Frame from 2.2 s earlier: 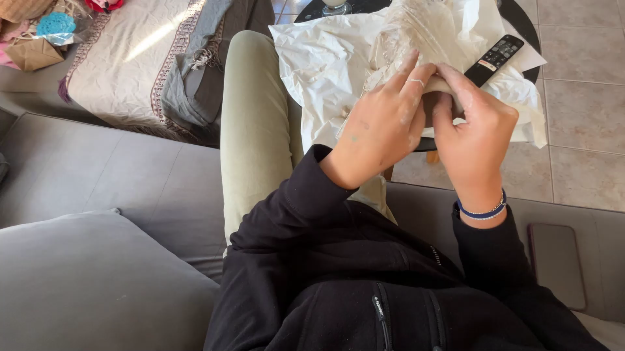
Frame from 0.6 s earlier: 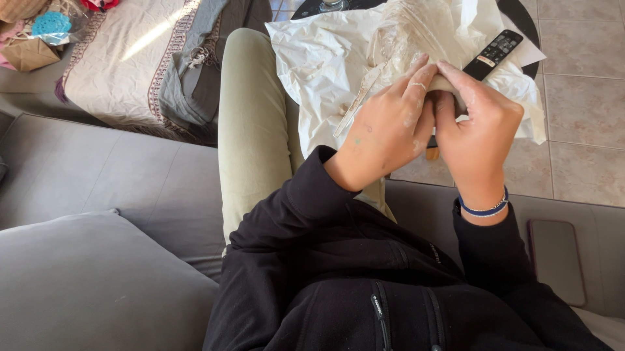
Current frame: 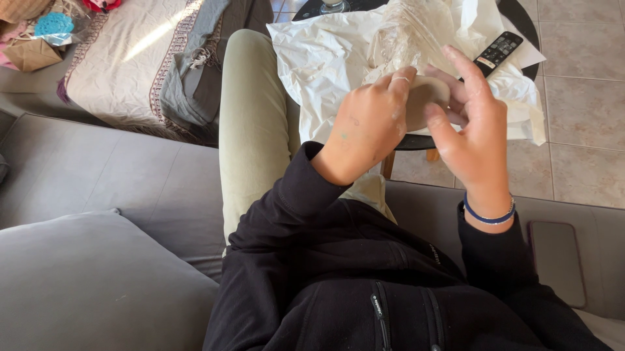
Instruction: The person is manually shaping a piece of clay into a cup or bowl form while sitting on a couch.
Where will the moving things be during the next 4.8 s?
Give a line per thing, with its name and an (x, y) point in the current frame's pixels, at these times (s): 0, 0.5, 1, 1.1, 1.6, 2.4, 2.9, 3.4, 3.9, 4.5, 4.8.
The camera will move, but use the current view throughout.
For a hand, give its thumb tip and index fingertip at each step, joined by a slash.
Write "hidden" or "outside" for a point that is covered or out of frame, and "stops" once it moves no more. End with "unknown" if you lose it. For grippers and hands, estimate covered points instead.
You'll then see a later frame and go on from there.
small beige clay bowl: (423, 101) (432, 95) (429, 94) (425, 88) (433, 95) (427, 88) (439, 100) (437, 93) (445, 95) (432, 97) (442, 88)
left hand: (400, 103)/(410, 67) (428, 101)/(430, 33) (406, 89)/(422, 56) (398, 90)/(416, 51) (420, 107)/(441, 52) (400, 97)/(418, 51) (420, 107)/(453, 65) (418, 87)/(430, 56) (427, 104)/(455, 60) (410, 108)/(431, 61) (413, 100)/(443, 36)
right hand: (429, 106)/(449, 48) (438, 88)/(433, 68) (423, 105)/(452, 47) (412, 105)/(427, 61) (430, 101)/(432, 66) (415, 96)/(432, 58) (437, 103)/(450, 50) (426, 97)/(445, 62) (440, 96)/(454, 56) (421, 107)/(454, 46) (444, 94)/(443, 66)

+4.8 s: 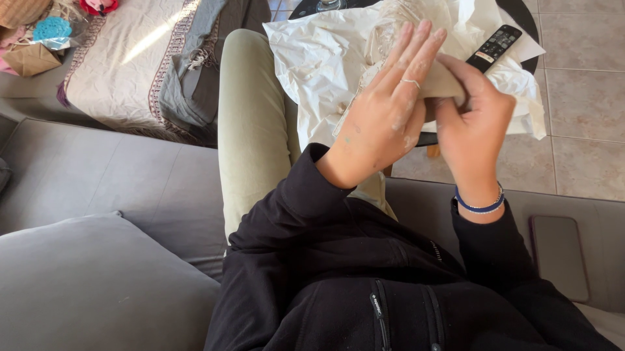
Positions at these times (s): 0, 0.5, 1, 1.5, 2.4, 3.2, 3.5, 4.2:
small beige clay bowl: (439, 84) (435, 84) (432, 88) (430, 93) (429, 88) (423, 94) (434, 88) (425, 90)
left hand: (410, 97)/(439, 32) (406, 102)/(425, 49) (410, 103)/(430, 46) (404, 113)/(426, 48) (406, 108)/(428, 44) (405, 108)/(428, 50) (411, 102)/(438, 53) (411, 99)/(429, 53)
right hand: (442, 90)/(441, 62) (442, 94)/(440, 52) (435, 100)/(438, 51) (437, 107)/(433, 55) (439, 88)/(437, 61) (435, 105)/(437, 46) (446, 91)/(450, 61) (437, 103)/(440, 54)

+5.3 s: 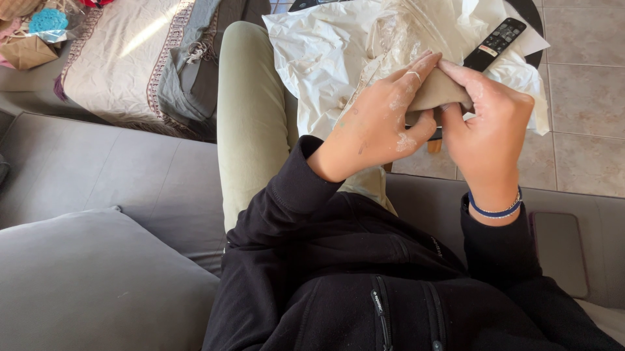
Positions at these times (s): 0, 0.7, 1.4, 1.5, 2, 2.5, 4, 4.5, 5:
left hand: (424, 115)/(436, 48) (405, 108)/(421, 54) (419, 115)/(433, 38) (418, 106)/(434, 33) (401, 104)/(416, 48) (400, 108)/(413, 63) (420, 121)/(437, 62) (405, 110)/(422, 53) (409, 111)/(438, 54)
right hand: (455, 98)/(446, 64) (426, 109)/(424, 58) (447, 93)/(444, 56) (446, 93)/(441, 63) (427, 105)/(426, 61) (437, 101)/(424, 67) (443, 99)/(435, 70) (456, 88)/(450, 68) (440, 102)/(429, 65)

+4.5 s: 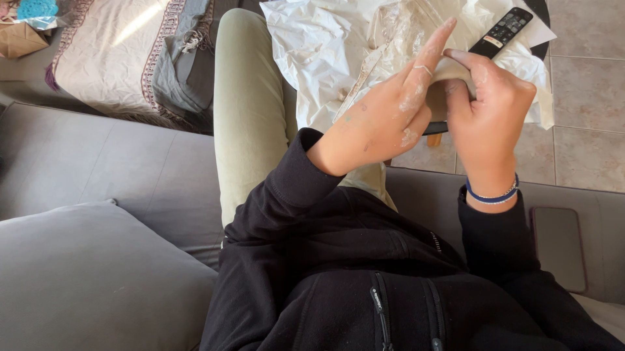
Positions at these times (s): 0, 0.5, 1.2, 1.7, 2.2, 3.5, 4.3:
small beige clay bowl: (445, 84) (436, 93) (435, 90) (441, 82) (441, 86) (425, 83) (436, 81)
left hand: (407, 102)/(427, 42) (412, 103)/(442, 43) (413, 100)/(436, 30) (410, 94)/(433, 34) (416, 97)/(439, 46) (417, 84)/(436, 43) (407, 87)/(442, 45)
right hand: (460, 79)/(455, 58) (444, 94)/(433, 55) (428, 90)/(440, 51) (429, 79)/(431, 56) (435, 87)/(429, 65) (434, 90)/(435, 38) (445, 82)/(448, 45)

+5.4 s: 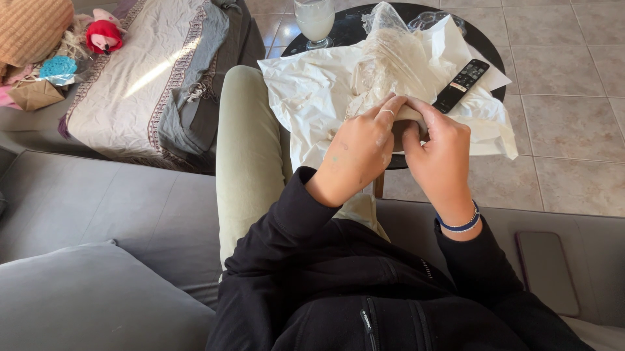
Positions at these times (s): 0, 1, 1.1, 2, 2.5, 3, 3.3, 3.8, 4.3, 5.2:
small beige clay bowl: (406, 120) (405, 121) (404, 122) (406, 122) (404, 124) (406, 122) (403, 124) (406, 123) (400, 122) (419, 117)
right hand: (411, 121)/(407, 96) (413, 123)/(406, 96) (415, 126)/(405, 96) (403, 123)/(404, 94) (415, 129)/(402, 96) (406, 124)/(404, 90) (411, 126)/(402, 93) (403, 128)/(401, 93) (412, 133)/(403, 91) (424, 125)/(425, 74)

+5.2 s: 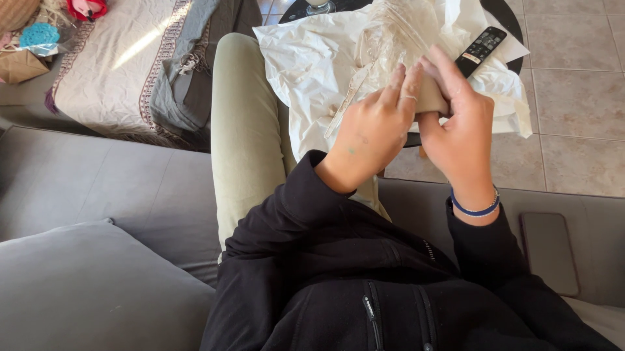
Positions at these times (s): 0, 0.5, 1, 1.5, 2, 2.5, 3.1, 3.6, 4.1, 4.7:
small beige clay bowl: (427, 95) (425, 85) (425, 89) (416, 91) (417, 90) (415, 96) (424, 101) (451, 124) (453, 134) (441, 99)
left hand: (397, 111)/(412, 63) (418, 103)/(415, 44) (406, 109)/(411, 49) (393, 108)/(396, 55) (395, 100)/(409, 57) (411, 106)/(409, 62) (415, 123)/(420, 61) (421, 147)/(442, 63) (431, 139)/(470, 95) (447, 159)/(433, 59)
right hand: (432, 104)/(435, 46) (441, 94)/(454, 51) (442, 99)/(445, 58) (430, 108)/(429, 64) (419, 96)/(429, 59) (427, 107)/(417, 61) (444, 105)/(432, 61) (466, 118)/(452, 66) (473, 131)/(464, 61) (438, 87)/(435, 66)

